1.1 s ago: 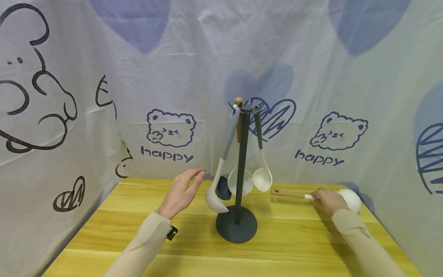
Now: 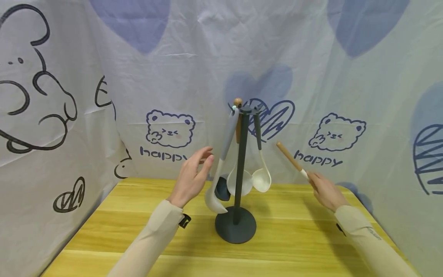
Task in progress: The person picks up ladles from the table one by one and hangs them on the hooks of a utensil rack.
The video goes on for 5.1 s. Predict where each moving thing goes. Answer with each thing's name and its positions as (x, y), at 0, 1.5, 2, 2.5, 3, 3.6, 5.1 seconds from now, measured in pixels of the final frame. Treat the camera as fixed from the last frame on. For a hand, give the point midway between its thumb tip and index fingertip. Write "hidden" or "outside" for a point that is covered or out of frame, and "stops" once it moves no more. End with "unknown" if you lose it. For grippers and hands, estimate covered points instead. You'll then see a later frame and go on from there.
white ladle with wooden handle: (307, 176) (290, 165) (287, 160) (284, 157) (281, 155) (278, 157) (268, 159)
left hand: (212, 152) (226, 113) (233, 105) (240, 100) stops
right hand: (302, 175) (285, 165) (281, 162) (279, 160) (275, 158) (274, 159) (263, 162)

